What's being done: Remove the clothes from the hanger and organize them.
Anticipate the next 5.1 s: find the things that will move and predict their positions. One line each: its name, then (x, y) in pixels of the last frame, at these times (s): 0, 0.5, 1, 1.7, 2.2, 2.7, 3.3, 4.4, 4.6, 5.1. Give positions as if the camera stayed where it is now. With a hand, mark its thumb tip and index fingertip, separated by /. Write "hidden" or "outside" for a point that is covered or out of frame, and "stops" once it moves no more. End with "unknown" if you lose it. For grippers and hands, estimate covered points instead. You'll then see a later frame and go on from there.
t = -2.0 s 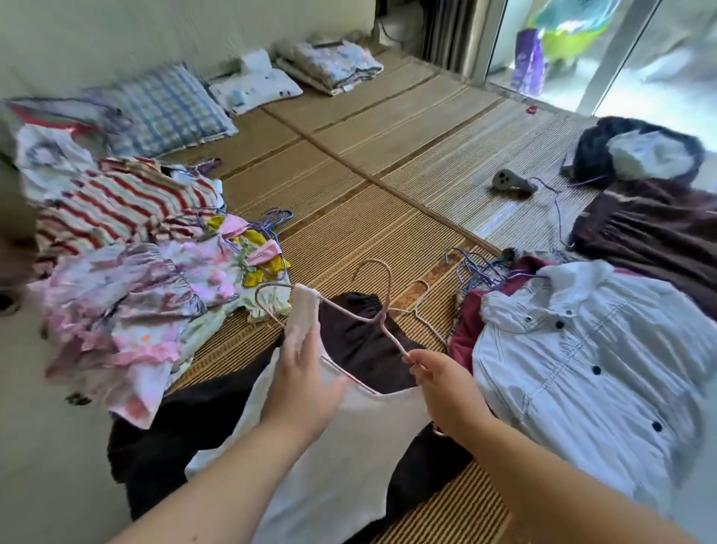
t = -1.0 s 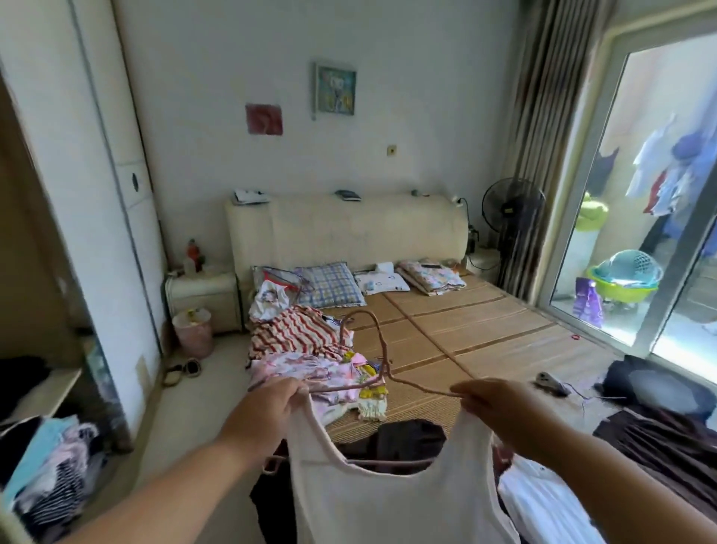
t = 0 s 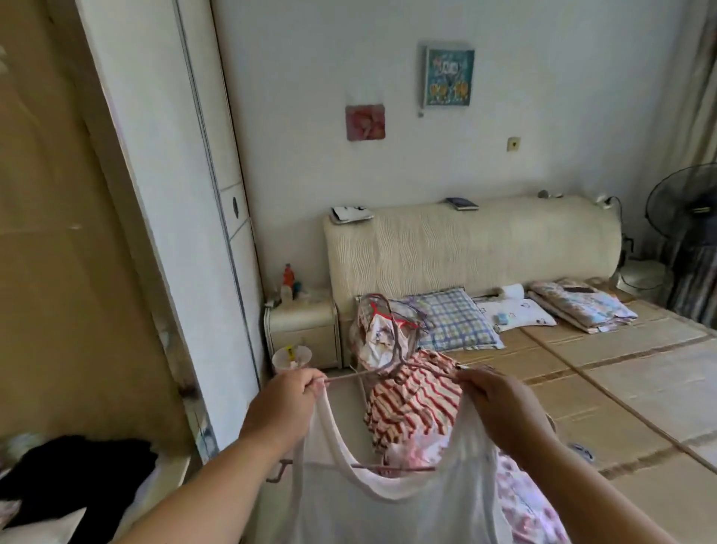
white tank top on hanger: (394, 514) (361, 341) (348, 287) (393, 316) (395, 327) (385, 322) stops
left hand: (318, 373)/(326, 373) (321, 275)/(325, 277) (344, 243)/(345, 247) (386, 278)/(385, 283) (390, 293)/(392, 290) (404, 273)/(411, 266) (390, 281)/(406, 274) outside outside outside
right hand: (461, 384)/(452, 379) (400, 282)/(394, 281) (392, 257)/(389, 256) (420, 289)/(419, 293) (419, 302)/(421, 298) (411, 276)/(418, 266) (394, 284)/(418, 284) outside outside outside

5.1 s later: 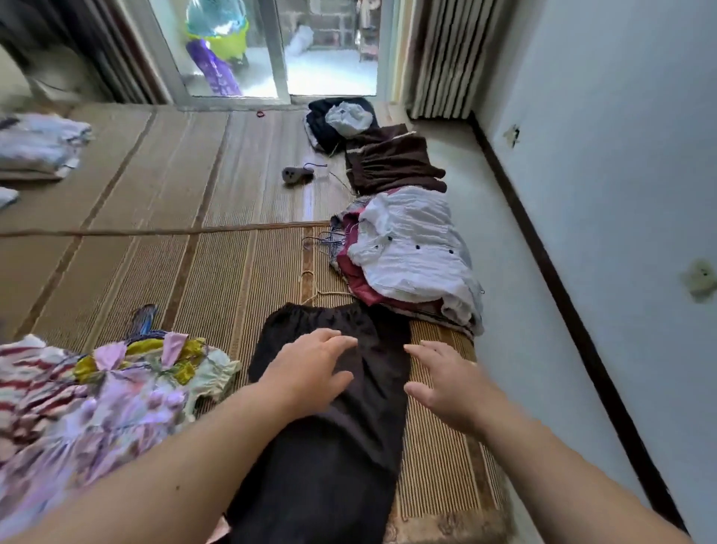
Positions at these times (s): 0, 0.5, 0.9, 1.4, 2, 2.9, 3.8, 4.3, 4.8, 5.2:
black skirt on hanger: (330, 449) (330, 449) (330, 449) (330, 449) (340, 393) (353, 418) outside hidden outside outside
left hand: (352, 370)/(357, 331) (349, 342)/(343, 316) (321, 335)/(304, 305) (326, 348)/(294, 310) (321, 372)/(294, 332) (279, 263)/(301, 265) unknown
right hand: (405, 377)/(404, 337) (371, 332)/(361, 301) (339, 329)/(339, 301) (322, 316)/(328, 286) (323, 331)/(332, 318) (306, 312)/(301, 314) unknown

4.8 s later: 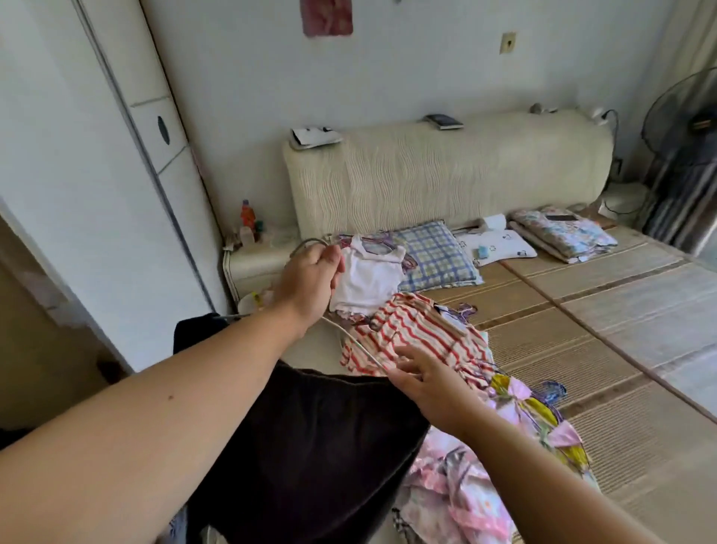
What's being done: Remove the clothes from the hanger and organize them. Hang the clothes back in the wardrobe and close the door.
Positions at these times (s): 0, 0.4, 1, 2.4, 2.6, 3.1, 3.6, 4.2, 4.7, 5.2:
black skirt on hanger: (308, 460) (389, 451) (458, 478) (433, 436) (412, 431) (325, 409) (132, 445) (50, 444) (67, 281) outside
bunch of pink and yellow dresses on hangers: (470, 482) (470, 482) (508, 467) (514, 441) (502, 422) (411, 341) (200, 358) (125, 340) outside outside
left hand: (332, 243)/(340, 267) (430, 293)/(435, 307) (518, 361)/(518, 373) (490, 337)/(501, 348) (455, 318)/(467, 333) (261, 182)/(295, 178) outside outside outside outside
right hand: (385, 372)/(388, 349) (509, 383)/(521, 372) (550, 404)/(565, 402) (558, 384)/(561, 385) (544, 371)/(544, 366) (362, 289)/(367, 275) outside/(36, 349) outside outside outside

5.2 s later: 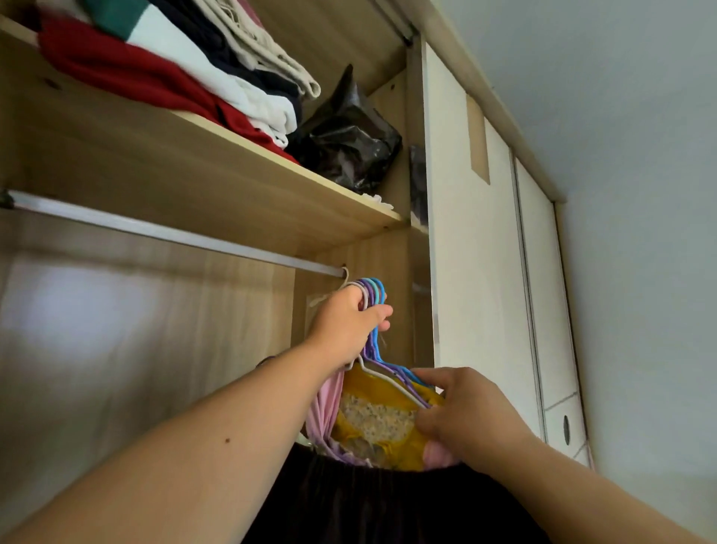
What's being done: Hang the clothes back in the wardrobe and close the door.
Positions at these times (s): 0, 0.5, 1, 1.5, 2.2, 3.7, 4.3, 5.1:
black skirt on hanger: (387, 510) (350, 386) (338, 352) (323, 369) (320, 375) hidden hidden hidden
bunch of pink and yellow dresses on hangers: (375, 426) (336, 316) (329, 303) (321, 326) (318, 326) hidden hidden hidden
left hand: (386, 301)/(385, 299) (344, 254)/(337, 252) (333, 260)/(322, 228) (329, 281)/(328, 252) (322, 280)/(315, 255) unknown
right hand: (410, 409)/(393, 376) (357, 307)/(346, 302) (346, 293)/(341, 288) (338, 316)/(335, 310) (324, 305)/(344, 290) unknown

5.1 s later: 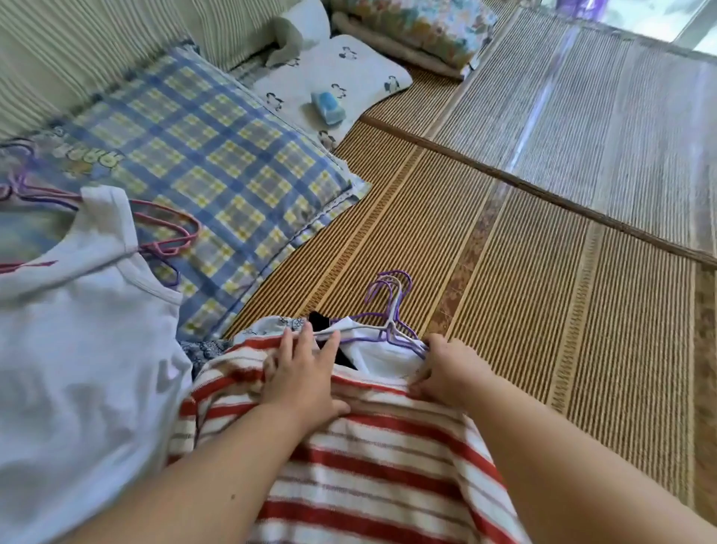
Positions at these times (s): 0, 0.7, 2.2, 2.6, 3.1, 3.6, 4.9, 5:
bunch of shirts with red-striped top on hangers: (358, 466) (417, 524) hidden hidden hidden hidden hidden hidden
left hand: (351, 401)/(336, 323) (470, 282)/(455, 302) unknown
right hand: (408, 386)/(426, 351) (448, 430)/(466, 412) unknown

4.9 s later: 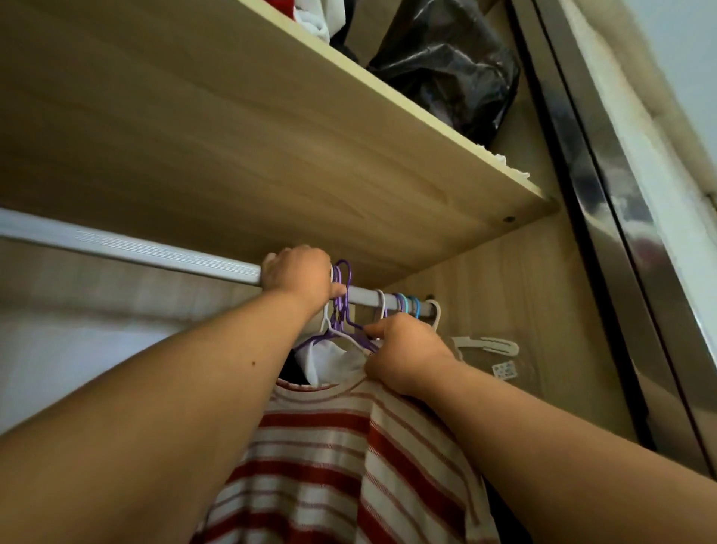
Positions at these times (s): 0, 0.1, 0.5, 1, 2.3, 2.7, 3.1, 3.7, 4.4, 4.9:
bunch of shirts with red-striped top on hangers: (347, 466) (344, 468) (342, 485) outside hidden hidden hidden hidden hidden hidden
left hand: (345, 281)/(321, 271) (347, 289)/(320, 256) (345, 298)/(334, 274) (549, 347)/(497, 278) unknown
right hand: (373, 358)/(364, 341) (371, 368)/(363, 346) (355, 387)/(369, 364) (542, 406)/(545, 285) unknown

